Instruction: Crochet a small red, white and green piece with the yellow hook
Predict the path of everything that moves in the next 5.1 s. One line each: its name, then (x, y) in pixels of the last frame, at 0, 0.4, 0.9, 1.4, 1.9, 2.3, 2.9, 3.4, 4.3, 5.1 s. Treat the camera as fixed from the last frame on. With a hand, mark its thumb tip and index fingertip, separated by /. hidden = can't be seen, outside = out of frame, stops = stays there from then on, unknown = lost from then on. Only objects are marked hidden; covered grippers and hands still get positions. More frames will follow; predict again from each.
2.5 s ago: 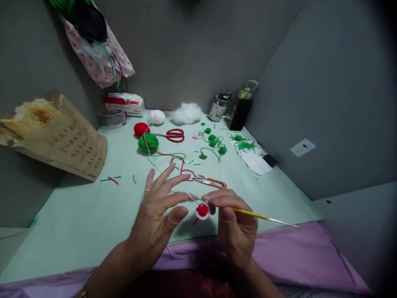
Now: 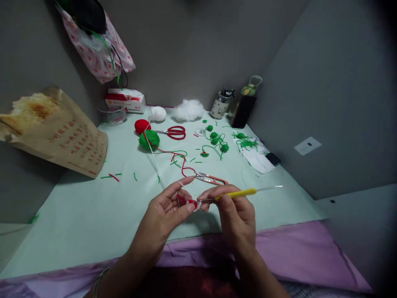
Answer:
yellow crochet hook: (239, 194) (236, 228) (247, 210) (227, 265) (248, 209) (221, 237) (235, 193) (248, 228) (241, 228) (235, 203)
left hand: (196, 201)/(192, 178) (197, 202)/(192, 177) (196, 201)/(190, 174) (197, 206)/(193, 180) (194, 200)/(191, 176) (200, 200)/(196, 177) (197, 200)/(197, 184) (195, 199)/(194, 182) (188, 205)/(199, 189) (199, 200)/(195, 176)
right hand: (221, 195)/(210, 199) (209, 212)/(199, 207) (221, 207)/(209, 205) (202, 226)/(191, 216) (224, 205)/(213, 203) (205, 212)/(197, 202) (219, 193)/(209, 194) (217, 215)/(206, 209) (210, 215)/(197, 209) (209, 199)/(199, 198)

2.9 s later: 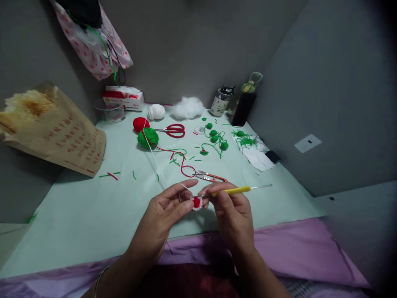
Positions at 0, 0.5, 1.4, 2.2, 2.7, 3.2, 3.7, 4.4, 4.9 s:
yellow crochet hook: (234, 191) (247, 227) (240, 226) (235, 201) (237, 212) (241, 211) (239, 220) (229, 240) (234, 203)
left hand: (196, 198)/(196, 182) (194, 197)/(193, 181) (187, 203)/(198, 187) (198, 198)/(194, 174) (198, 196)/(196, 177) (195, 193)/(189, 173) (201, 199)/(189, 171) (196, 199)/(183, 168) (198, 197)/(189, 171)
right hand: (219, 191)/(208, 192) (216, 213)/(205, 207) (209, 213)/(195, 208) (208, 197)/(198, 196) (209, 203)/(200, 198) (216, 202)/(205, 200) (213, 206)/(202, 200) (204, 216)/(192, 208) (212, 198)/(202, 198)

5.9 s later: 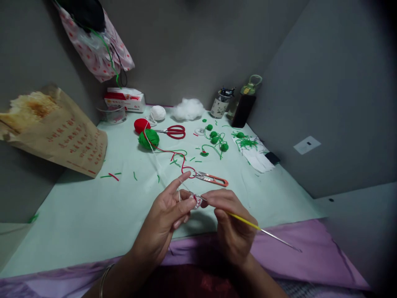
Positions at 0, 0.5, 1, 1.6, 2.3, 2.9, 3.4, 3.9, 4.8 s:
yellow crochet hook: (243, 220) (237, 196) (229, 202) (237, 210) (369, 211) (376, 215) (379, 209) (367, 207) (319, 196)
small red and white crochet piece: (197, 201) (197, 207) (197, 203) (206, 205) (384, 227) (379, 222) (385, 217) (373, 214) (318, 202)
green yarn ball: (149, 139) (149, 139) (149, 139) (149, 139) (153, 136) (139, 133) (126, 121) stops
left hand: (200, 195)/(192, 171) (200, 200)/(196, 175) (200, 198)/(187, 170) (212, 205)/(195, 171) (147, 144)/(143, 140) (137, 141)/(140, 129) (142, 144)/(146, 144) unknown
right hand: (214, 207)/(206, 202) (219, 193)/(210, 196) (206, 199)/(197, 197) (207, 202)/(205, 204) (385, 212)/outside (391, 218)/(389, 215) (385, 201)/outside (389, 211)/(381, 207) (324, 195)/(316, 195)

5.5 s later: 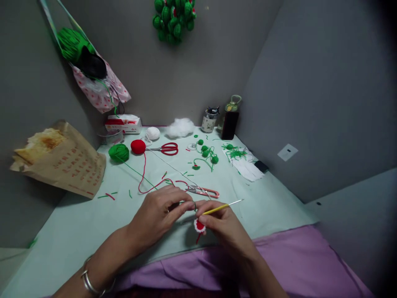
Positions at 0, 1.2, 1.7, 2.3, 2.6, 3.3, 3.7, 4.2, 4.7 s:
yellow crochet hook: (216, 209) (214, 211) (214, 205) (220, 211) (223, 212) (203, 208) (217, 203) (215, 245) (233, 223)
small red and white crochet piece: (200, 225) (196, 230) (201, 222) (201, 228) (205, 231) (193, 228) (204, 220) (193, 214) (194, 215)
left hand: (191, 202)/(193, 209) (184, 191)/(186, 190) (166, 183)/(165, 189) (195, 198)/(205, 206) (183, 186)/(194, 188) (185, 201)/(194, 212) (180, 194)/(185, 190) (195, 204)/(194, 186) (196, 205)/(196, 189)
right hand: (198, 217)/(198, 216) (193, 222)/(193, 220) (197, 214)/(196, 213) (198, 222)/(199, 219) (200, 223)/(201, 221) (188, 222)/(187, 217) (200, 212)/(197, 206) (199, 223)/(191, 210) (205, 213)/(201, 209)

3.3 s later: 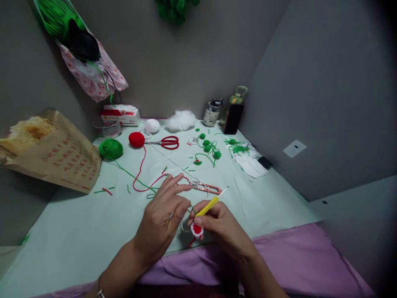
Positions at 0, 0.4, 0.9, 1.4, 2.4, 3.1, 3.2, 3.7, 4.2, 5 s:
yellow crochet hook: (207, 208) (223, 203) (223, 249) (244, 227) (232, 210) (246, 207) (249, 212) (255, 218) (256, 236) (257, 241)
small red and white crochet piece: (197, 229) (209, 221) (197, 215) (198, 215) (200, 219) (198, 215) (198, 216) (199, 217) (201, 216) (201, 214)
left hand: (188, 200)/(197, 212) (183, 192)/(188, 187) (199, 203)/(198, 184) (201, 205)/(200, 186) (203, 208)/(200, 188) (199, 208)/(201, 193) (199, 208)/(201, 193) (201, 209)/(202, 192) (204, 211)/(203, 194) (203, 213)/(200, 192)
right hand: (192, 223)/(190, 216) (205, 212)/(201, 206) (203, 224)/(196, 211) (211, 214)/(207, 211) (210, 204)/(205, 205) (224, 207)/(215, 210) (224, 210)/(215, 212) (228, 215)/(220, 215) (220, 224)/(212, 221) (221, 226)/(212, 222)

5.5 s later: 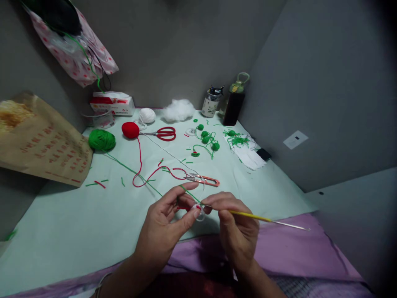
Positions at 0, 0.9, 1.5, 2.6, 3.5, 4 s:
yellow crochet hook: (248, 215) (245, 213) (247, 214) (234, 203) (234, 190) (235, 197)
small red and white crochet piece: (199, 209) (198, 208) (196, 205) (199, 203) (214, 198) (208, 202)
left hand: (201, 206)/(198, 185) (201, 206)/(197, 183) (196, 205)/(195, 184) (202, 206)/(196, 183) (197, 197)/(197, 178) (192, 191)/(200, 175)
right hand: (219, 209)/(211, 210) (217, 205)/(210, 205) (220, 207)/(210, 209) (210, 196)/(204, 199) (219, 190)/(216, 191) (215, 195)/(211, 195)

